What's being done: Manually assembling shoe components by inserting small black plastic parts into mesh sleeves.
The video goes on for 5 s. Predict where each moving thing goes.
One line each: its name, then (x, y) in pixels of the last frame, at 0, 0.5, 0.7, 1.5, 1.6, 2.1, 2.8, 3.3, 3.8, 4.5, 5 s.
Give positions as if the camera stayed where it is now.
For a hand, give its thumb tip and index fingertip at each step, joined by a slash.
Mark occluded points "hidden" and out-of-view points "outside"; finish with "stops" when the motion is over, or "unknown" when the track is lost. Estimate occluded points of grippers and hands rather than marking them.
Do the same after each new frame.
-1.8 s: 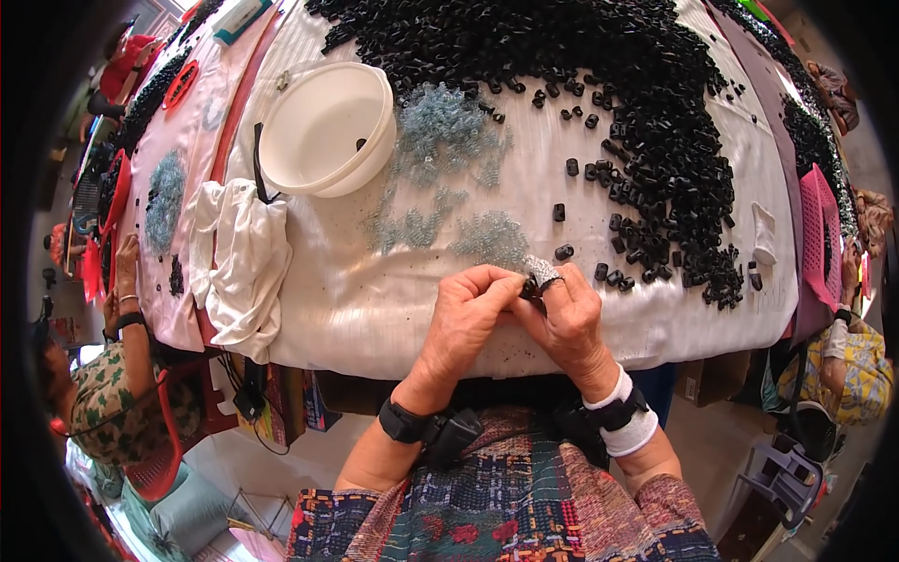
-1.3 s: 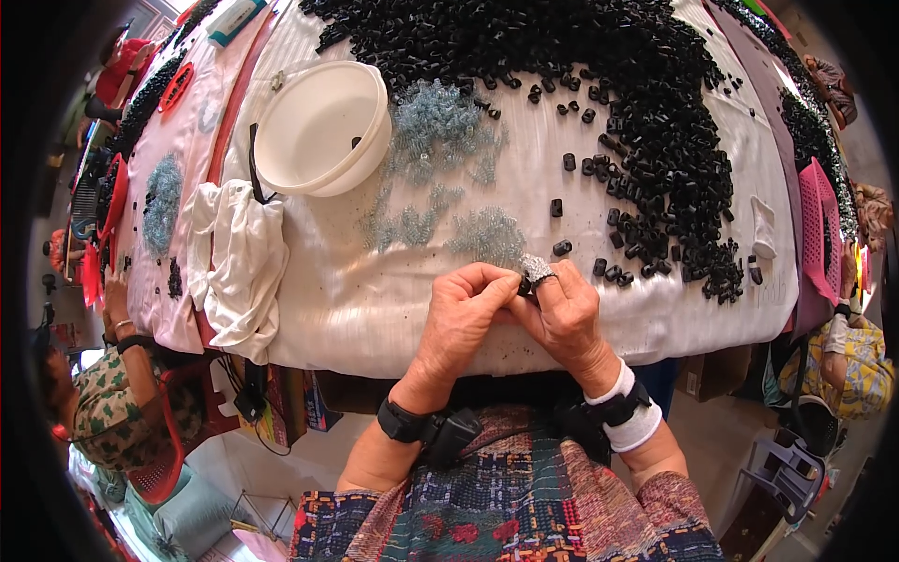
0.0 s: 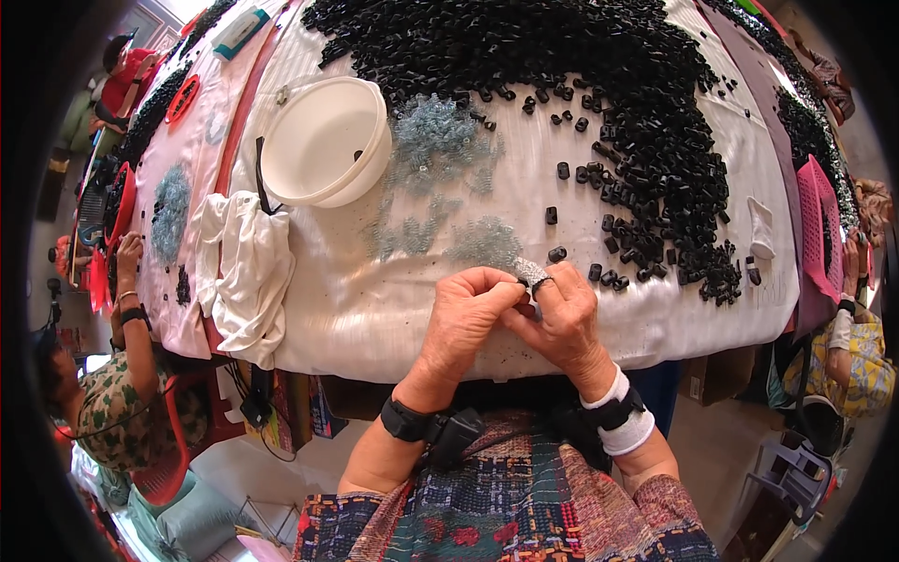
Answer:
left hand: (517, 285)/(521, 288) (504, 296)/(511, 293) (506, 296)/(514, 295) (511, 298)/(515, 287) (511, 297)/(515, 285) (517, 298)/(518, 285) (516, 305)/(516, 289) (514, 299)/(516, 287) (519, 303)/(518, 289) (515, 297)/(515, 287) (510, 284)/(513, 278)
right hand: (510, 302)/(533, 293) (507, 307)/(535, 306) (508, 307)/(531, 301) (530, 299)/(527, 277) (532, 296)/(528, 272) (535, 289)/(529, 271) (530, 292)/(527, 267) (531, 291)/(533, 270) (534, 291)/(535, 275) (532, 289)/(534, 276) (527, 296)/(529, 269)

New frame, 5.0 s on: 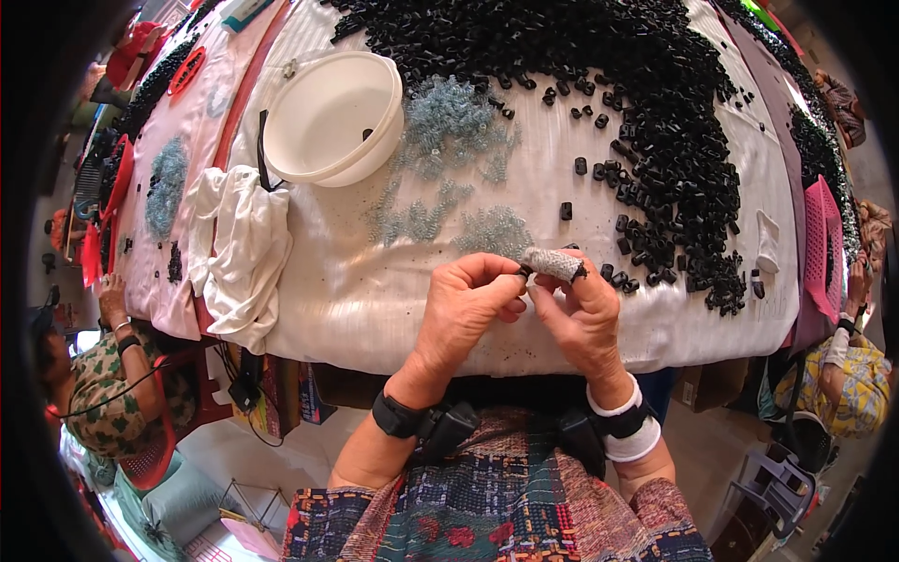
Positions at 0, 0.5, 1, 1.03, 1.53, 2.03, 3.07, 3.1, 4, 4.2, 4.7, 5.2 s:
small black plastic housing: (523, 273) (532, 279) (533, 288) (533, 288) (535, 287) (528, 283) (522, 282) (521, 282) hidden hidden hidden (517, 279)
small black plastic insert: (528, 271) hidden hidden hidden hidden hidden (526, 280) (525, 281) hidden hidden hidden (556, 265)
left hand: (519, 279)/(521, 273) (522, 285)/(525, 280) (522, 285)/(524, 282) (522, 286)/(525, 283) (527, 289)/(530, 285) (524, 292)/(527, 284) (521, 293)/(519, 278) (521, 293)/(519, 277) (526, 286)/(527, 277) (528, 286)/(529, 277) (530, 295)/(532, 282) (518, 291)/(522, 277)
right hand: (536, 292)/(540, 264) (518, 303)/(533, 265) (522, 299)/(538, 270) (522, 299)/(538, 271) (524, 301)/(536, 273) (540, 286)/(535, 270) (531, 296)/(531, 263) (530, 295)/(531, 264) (520, 276)/(522, 262) (525, 276)/(523, 257) (535, 273)/(528, 255) (562, 269)/(565, 254)

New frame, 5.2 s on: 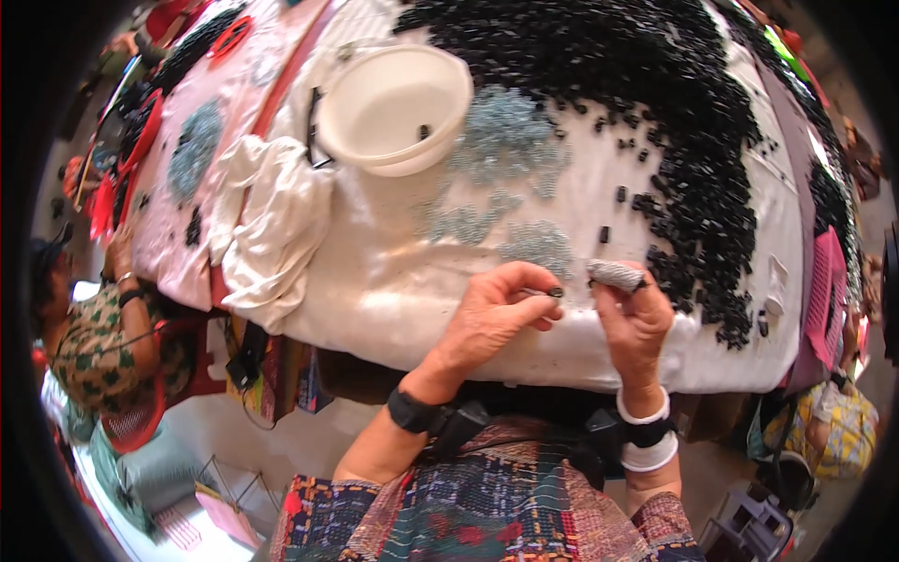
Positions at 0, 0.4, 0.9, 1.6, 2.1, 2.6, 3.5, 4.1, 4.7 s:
small black plastic insert: (591, 284) (581, 295) (570, 295) (573, 295) (569, 295) (569, 297) hidden hidden hidden
right hand: (595, 288)/(601, 274) (584, 303)/(595, 287) (573, 301)/(588, 286) (579, 302)/(585, 286) (575, 300)/(584, 284) (579, 306)/(580, 289) (548, 318)/(572, 280) (555, 312)/(575, 294) (553, 315)/(576, 311)

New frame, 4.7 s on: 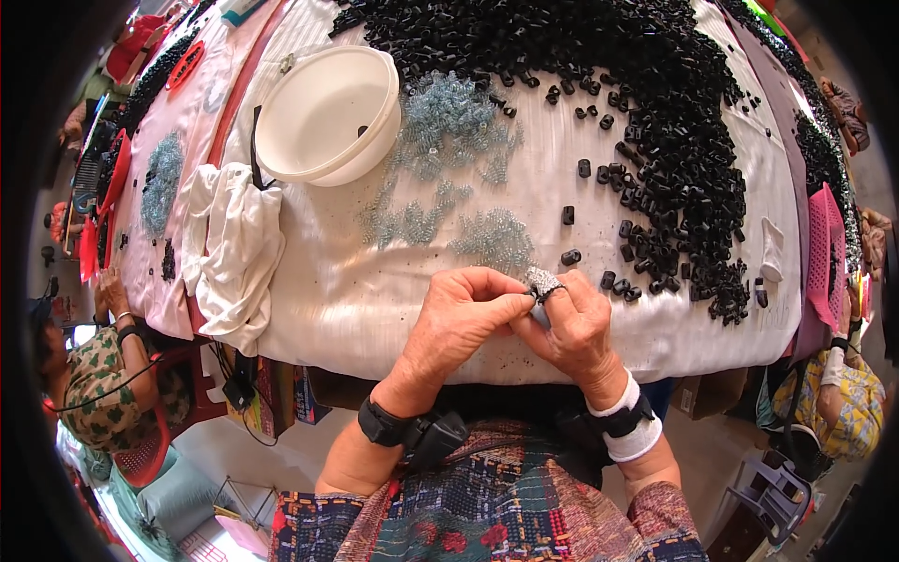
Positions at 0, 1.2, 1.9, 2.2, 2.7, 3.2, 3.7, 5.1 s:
left hand: (526, 296)/(526, 294) (519, 300)/(522, 300) (528, 301)/(532, 299) (527, 301)/(532, 301) (526, 301)/(530, 294) (526, 315)/(524, 293) (529, 308)/(525, 284) (534, 308)/(535, 289)
right hand: (521, 308)/(544, 302) (518, 314)/(542, 307) (521, 310)/(549, 306) (521, 310)/(544, 298) (541, 292)/(538, 276) (540, 301)/(540, 284) (545, 294)/(550, 274) (550, 295)/(553, 275)

